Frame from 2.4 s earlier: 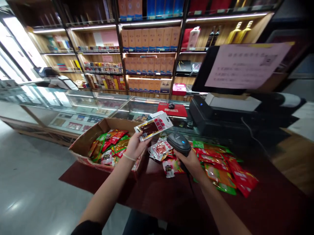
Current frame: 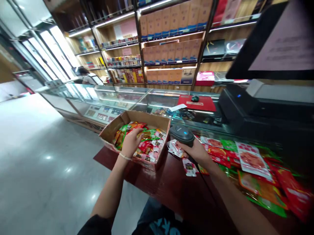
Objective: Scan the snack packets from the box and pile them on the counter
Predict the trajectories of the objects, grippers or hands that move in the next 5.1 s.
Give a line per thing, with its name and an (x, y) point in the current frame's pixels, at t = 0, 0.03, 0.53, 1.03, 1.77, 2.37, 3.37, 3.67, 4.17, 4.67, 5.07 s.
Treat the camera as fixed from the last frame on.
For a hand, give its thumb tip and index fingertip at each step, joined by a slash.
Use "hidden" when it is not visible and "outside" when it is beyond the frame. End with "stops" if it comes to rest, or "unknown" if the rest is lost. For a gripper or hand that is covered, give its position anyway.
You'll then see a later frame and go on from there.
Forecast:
black handheld barcode scanner: (182, 134) (178, 133) (152, 130) (152, 130) (164, 127) (199, 142) (267, 167) (260, 163) (189, 136) (154, 128) (155, 126)
green-edged snack packet: hidden hidden (122, 129) (122, 130) (127, 115) hidden (212, 151) (209, 149) stops
left hand: (145, 135)/(146, 131) (141, 135)/(141, 131) (123, 139)/(122, 138) (121, 139)/(122, 139) (119, 122)/(121, 122) unknown
right hand: (176, 143)/(181, 146) (172, 142)/(177, 145) (147, 139)/(153, 137) (148, 138)/(155, 139) (160, 134)/(165, 138) (194, 151)/(194, 139) (257, 173)/(257, 179) (249, 170)/(253, 180) (183, 143)/(189, 150) (149, 135)/(155, 137) (150, 132)/(157, 137)

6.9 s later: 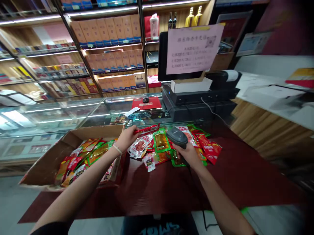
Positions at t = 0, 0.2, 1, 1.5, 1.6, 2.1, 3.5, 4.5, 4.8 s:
black handheld barcode scanner: (177, 137) (198, 138) (186, 136) (132, 140) (127, 141) (123, 140) (128, 139) (208, 137) (199, 134)
red snack packet: (146, 130) (163, 129) (166, 136) stops
green-edged snack packet: (100, 152) (100, 152) (100, 152) (100, 152) (100, 152) (107, 149) (102, 126) (176, 136) (173, 136)
left hand: (139, 134)/(139, 133) (155, 130)/(156, 130) (153, 134)/(155, 131) (96, 145)/(99, 143) (90, 148)/(93, 146) (105, 158)/(106, 147) (97, 129)/(96, 130) (180, 136)/(180, 137) (169, 133)/(172, 131)
right hand: (172, 145)/(176, 150) (191, 144)/(194, 152) (180, 143)/(185, 151) (127, 150)/(135, 154) (121, 151)/(129, 154) (118, 149)/(126, 154) (126, 148)/(126, 142) (201, 142)/(205, 148) (192, 140)/(196, 146)

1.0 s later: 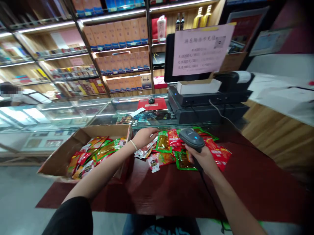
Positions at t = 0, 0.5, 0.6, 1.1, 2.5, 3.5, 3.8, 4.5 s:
black handheld barcode scanner: (192, 139) (137, 140) (132, 141) (128, 139) (133, 139) (215, 140) (205, 138) (123, 135)
green-edged snack packet: (105, 151) (105, 151) (105, 151) (113, 147) (110, 125) (181, 138) (178, 138) (178, 138)
left hand: (157, 135)/(159, 132) (103, 143)/(106, 141) (98, 145)/(100, 143) (111, 156)/(112, 145) (104, 127)/(104, 128) (185, 138)/(185, 140) (174, 134)/(177, 133) (86, 145)/(88, 142)
right hand: (185, 146)/(190, 154) (132, 149)/(139, 153) (126, 150)/(133, 154) (123, 148)/(130, 153) (131, 147)/(131, 141) (207, 146)/(211, 152) (198, 143)/(202, 150) (119, 144)/(127, 147)

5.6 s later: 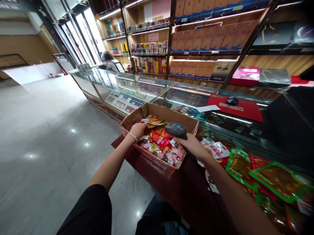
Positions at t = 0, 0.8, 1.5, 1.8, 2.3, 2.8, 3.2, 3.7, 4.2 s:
black handheld barcode scanner: (177, 131) (209, 132) (279, 165) outside outside outside (274, 165) (209, 140) (215, 144)
red snack packet: (147, 127) (161, 119) (202, 129) (260, 160) outside outside stops
long green-edged snack packet: hidden (159, 132) (159, 132) (159, 132) (159, 132) (159, 132) (159, 132) (164, 132) (166, 123)
left hand: (144, 128)/(146, 128) (152, 113)/(149, 114) (208, 133)/(198, 125) (263, 165)/(260, 158) outside outside (191, 138)/(192, 135) (160, 145)/(163, 131) (157, 123)/(157, 122)
right hand: (172, 138)/(179, 143) (200, 140)/(205, 149) (267, 175)/(271, 178) outside outside outside (258, 171)/(259, 181) (200, 148)/(205, 157) (206, 151)/(210, 161)

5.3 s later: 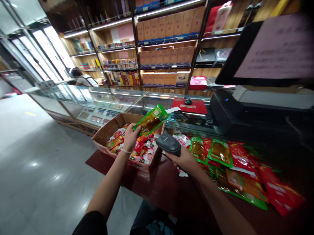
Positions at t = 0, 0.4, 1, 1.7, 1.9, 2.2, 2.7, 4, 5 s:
black handheld barcode scanner: (169, 144) (219, 156) (278, 182) (193, 143) (163, 133) (143, 133) (143, 134) (179, 137) (263, 155)
long green-edged snack packet: (151, 120) (179, 140) (211, 147) stops
orange snack packet with red edges: hidden hidden hidden hidden hidden hidden (117, 139) (146, 126) (191, 136)
left hand: (142, 126)/(139, 127) (173, 138)/(170, 138) (225, 169)/(223, 154) (158, 136)/(161, 133) (130, 133)/(133, 130) (114, 136)/(117, 133) (116, 148)/(120, 135) (150, 117)/(153, 116) (197, 131)/(198, 134)
right hand: (165, 153)/(165, 149) (212, 163)/(212, 167) (265, 184)/(260, 190) (186, 150)/(192, 159) (157, 141)/(164, 148) (139, 141)/(145, 141) (139, 140)/(147, 145) (173, 145)/(179, 152) (251, 160)/(250, 169)

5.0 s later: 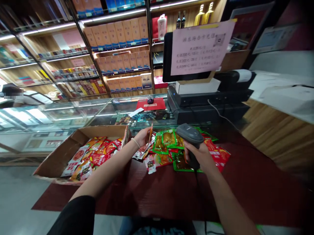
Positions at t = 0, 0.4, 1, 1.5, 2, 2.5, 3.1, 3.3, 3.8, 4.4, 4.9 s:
black handheld barcode scanner: (190, 135) (213, 139) (157, 133) (102, 140) (102, 141) (108, 137) (130, 137) (141, 138) (152, 151) (173, 144) (172, 143)
orange snack packet with red edges: (151, 134) (181, 138) stops
small red snack packet: hidden hidden hidden (85, 160) (94, 159) (82, 143) (92, 137) (105, 131) (129, 130) (147, 131) (149, 142)
left hand: (153, 128)/(153, 130) (176, 134)/(174, 129) (125, 131)/(126, 129) (86, 150)/(87, 146) (95, 168)/(99, 157) (90, 148)/(89, 147) (93, 129)/(108, 129) (109, 126)/(121, 127) (133, 129)/(135, 130) (146, 132)/(147, 133) (146, 131)/(147, 130)
right hand: (183, 142)/(186, 149) (204, 145)/(207, 153) (150, 142)/(157, 149) (98, 149)/(107, 150) (99, 149)/(107, 152) (103, 145)/(111, 149) (125, 147)/(133, 152) (135, 147)/(141, 151) (149, 160)/(151, 149) (168, 152)/(170, 148) (168, 151)/(172, 154)

